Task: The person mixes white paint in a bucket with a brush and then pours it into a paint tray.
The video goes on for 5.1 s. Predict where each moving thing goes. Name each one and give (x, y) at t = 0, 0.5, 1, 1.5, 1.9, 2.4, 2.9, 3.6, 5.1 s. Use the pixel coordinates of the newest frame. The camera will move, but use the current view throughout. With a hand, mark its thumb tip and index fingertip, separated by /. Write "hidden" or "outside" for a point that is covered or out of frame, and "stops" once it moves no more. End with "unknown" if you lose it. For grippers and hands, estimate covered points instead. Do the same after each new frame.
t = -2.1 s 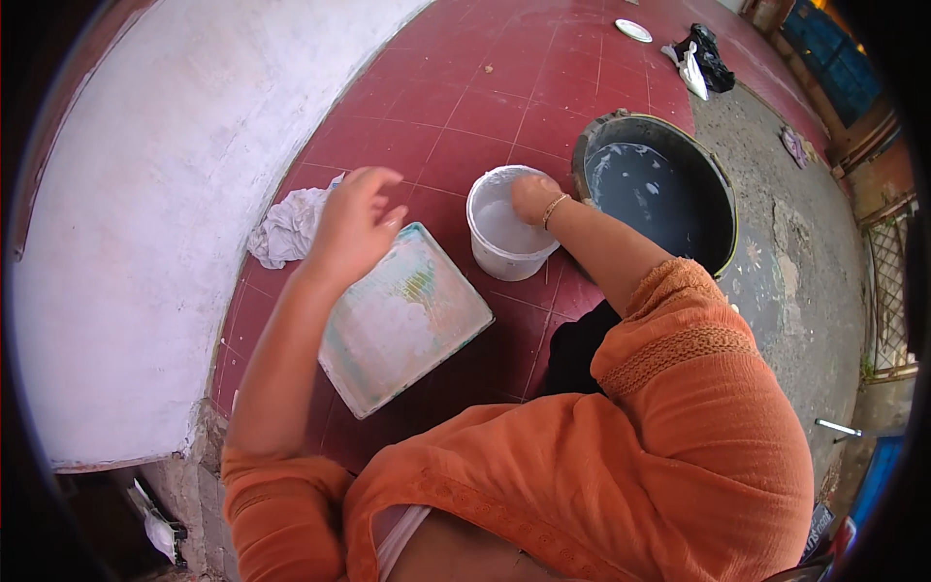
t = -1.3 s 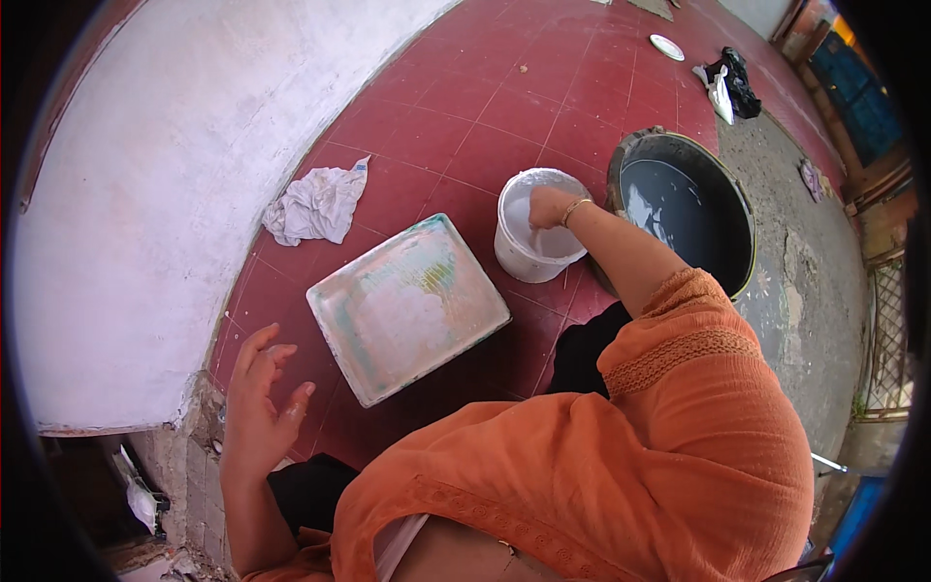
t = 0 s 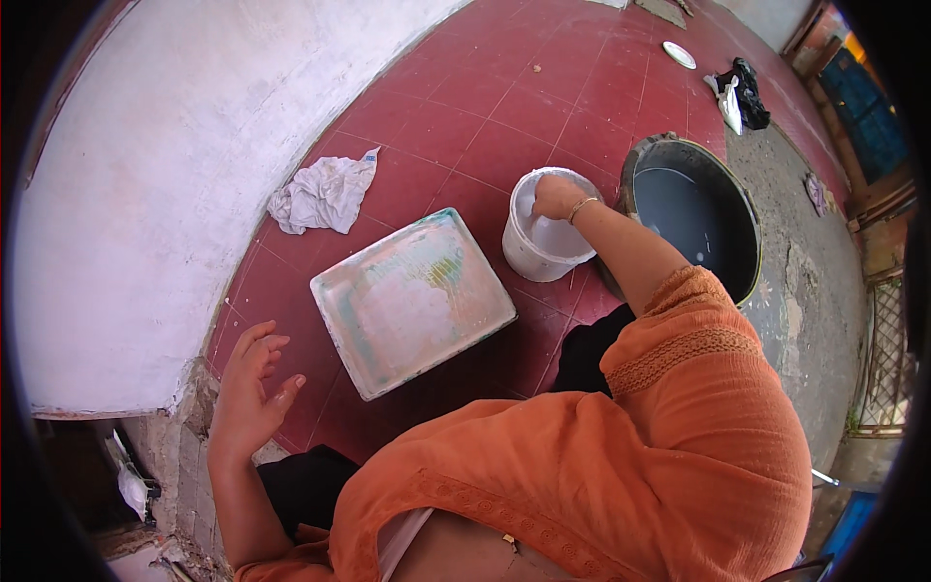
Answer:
paintbrush with orange-red handle: (532, 220) (544, 230) (559, 231) (563, 219) (553, 212) (540, 208) (539, 219) (541, 208) (558, 209)
right hand: (540, 208)/(545, 201) (548, 215)/(547, 214) (557, 218)/(563, 212) (565, 203)/(566, 199) (552, 193)/(557, 187) (547, 198)/(555, 195) (545, 207)/(549, 199) (541, 194)/(549, 200) (599, 154)/(590, 169)

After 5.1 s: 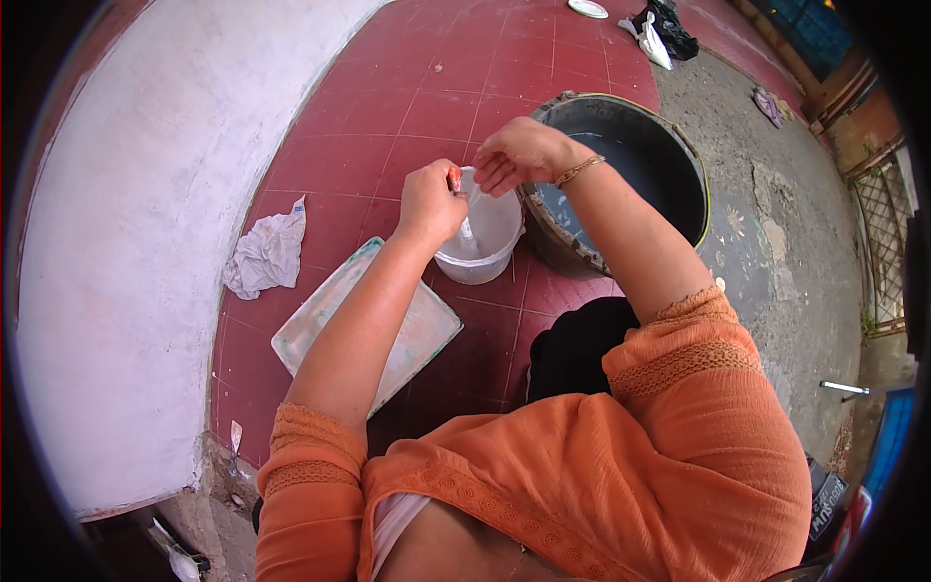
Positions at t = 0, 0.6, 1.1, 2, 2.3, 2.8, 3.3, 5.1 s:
left hand: (462, 188)/(457, 177) (454, 196)/(450, 178) (451, 194)/(446, 177) (461, 187)/(451, 181) (449, 189)/(444, 182) (355, 221)/(350, 200) (311, 305)/(307, 278) (269, 441)/(259, 418)
right hand: (485, 144)/(483, 161) (597, 149)/(584, 154) (490, 133)/(486, 149) (486, 164)/(483, 173) (452, 215)/(456, 214) (462, 211)/(472, 204) (458, 194)/(466, 193) (454, 196)/(462, 190)

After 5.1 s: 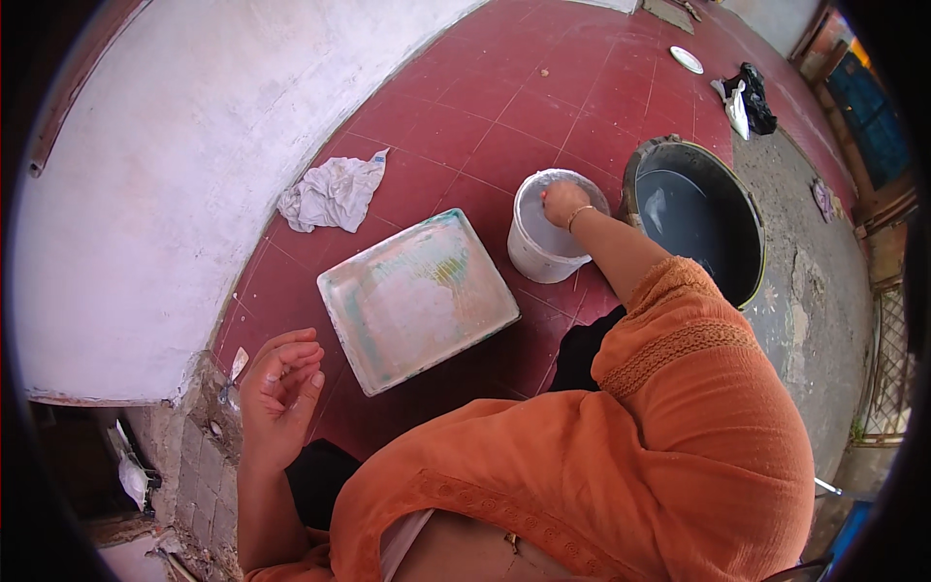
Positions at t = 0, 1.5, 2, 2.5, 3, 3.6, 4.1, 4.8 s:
paintbrush with orange-red handle: (545, 201) (605, 159) (580, 183) (557, 212) (548, 200) (549, 195) (548, 211) (556, 204)
left hand: (316, 373)/(314, 345) (313, 365)/(311, 335) (311, 362)/(310, 334) (299, 369)/(294, 339) stops
right hand: (541, 195)/(548, 192) (616, 151)/(609, 141) (579, 180)/(573, 172) (551, 206)/(559, 210) (543, 202)/(552, 206) (544, 197)/(552, 199) (541, 219)/(538, 214) (546, 206)/(545, 204)

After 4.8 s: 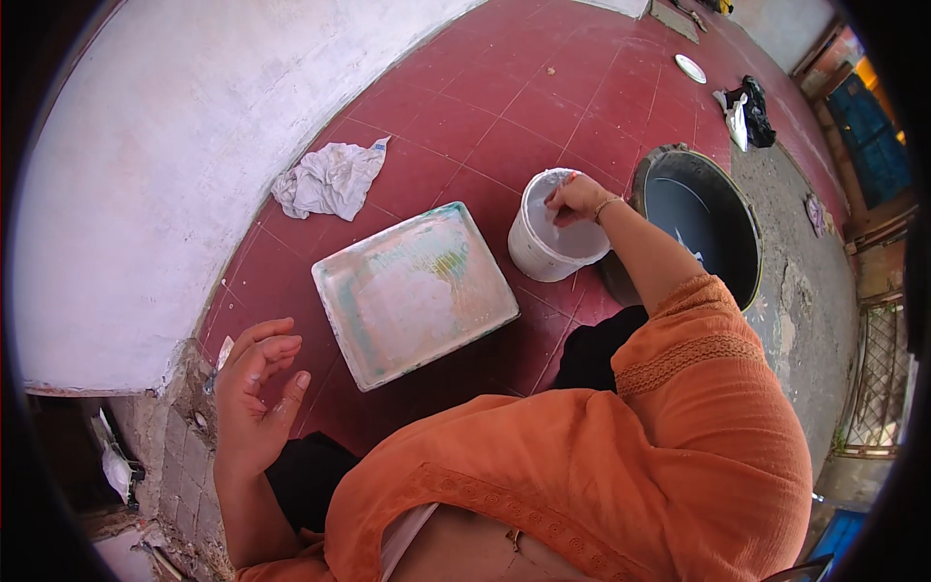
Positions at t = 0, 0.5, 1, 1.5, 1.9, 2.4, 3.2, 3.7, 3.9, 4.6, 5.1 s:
white plastic paint bucket: (557, 227) (557, 227) (557, 227) (557, 227) (557, 227) (561, 224) (551, 228) (547, 221) (528, 223) (451, 244) (432, 243)
paintbrush with orange-red handle: (557, 202) (556, 215) (557, 215) (565, 198) (550, 212) (564, 177) (572, 190) (575, 177) (554, 177) (459, 190) (439, 184)
left hand: (301, 371)/(296, 339) (304, 317)/(302, 292) (337, 249)/(325, 242) (436, 237)/(429, 244) (521, 265)/(510, 275) (563, 242)/(541, 259) (544, 262)/(535, 266) (531, 260)/(520, 264) (514, 264)/(503, 272) (426, 286)/(434, 288) (415, 291)/(419, 286)
right hand: (547, 204)/(546, 201) (557, 218)/(556, 217) (562, 218)/(561, 214) (556, 187)/(569, 188) (555, 210)/(559, 209) (560, 172)/(574, 168) (560, 159)/(575, 172) (555, 147)/(574, 157) (536, 155)/(552, 154) (434, 177)/(445, 168) (410, 174)/(425, 163)

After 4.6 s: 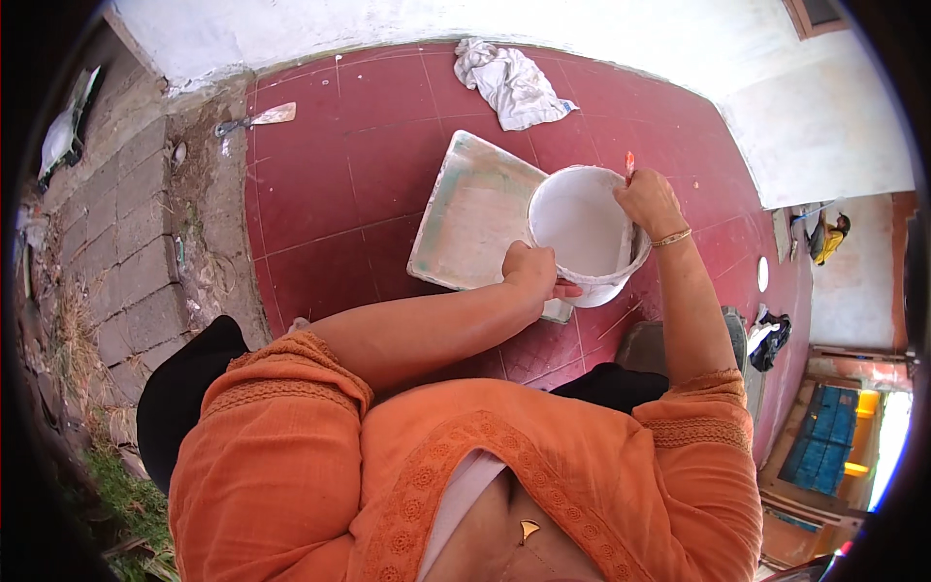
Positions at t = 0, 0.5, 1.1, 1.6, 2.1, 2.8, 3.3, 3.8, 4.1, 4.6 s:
white plastic paint bucket: (588, 233) (580, 219) (571, 220) (565, 225) (563, 223) (561, 218) (565, 220) stops
paintbrush with orange-red handle: (628, 207) (621, 189) (611, 183) (597, 181) (574, 151) (565, 141) stops
left hand: (550, 242)/(544, 248) (545, 239)/(538, 236) (526, 238)/(532, 236) (519, 240)/(528, 240) (515, 242)/(524, 238) (514, 241)/(523, 236) (519, 242)/(527, 237) stops
right hand: (627, 183)/(631, 184) (616, 163)/(625, 166) (592, 136)/(604, 155) (579, 140)/(593, 158) (567, 138)/(583, 152) (568, 138)/(577, 145) (576, 145)/(581, 148) (565, 135)/(583, 149) stops

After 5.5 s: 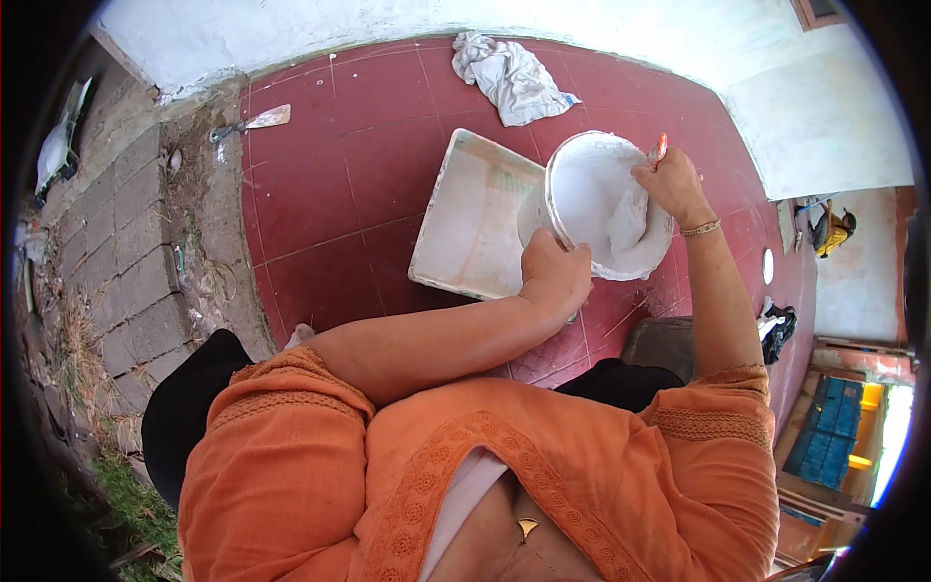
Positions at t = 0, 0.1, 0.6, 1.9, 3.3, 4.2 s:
white plastic paint bucket: (601, 207) (606, 209) (633, 230) (636, 269) stops
paintbrush with orange-red handle: (637, 196) (642, 200) (666, 231) (664, 266) (659, 289) (673, 275)
left hand: (583, 244)/(568, 250) (588, 247)/(573, 252) (640, 269)/(614, 264) (589, 311)/(580, 305) (509, 249)/(533, 233) (366, 197)/(355, 192)
right hand: (644, 167)/(657, 171) (647, 170)/(661, 175) (677, 208)/(686, 215) (671, 248)/(676, 254) (661, 283)/(665, 284) (686, 262)/(682, 270)

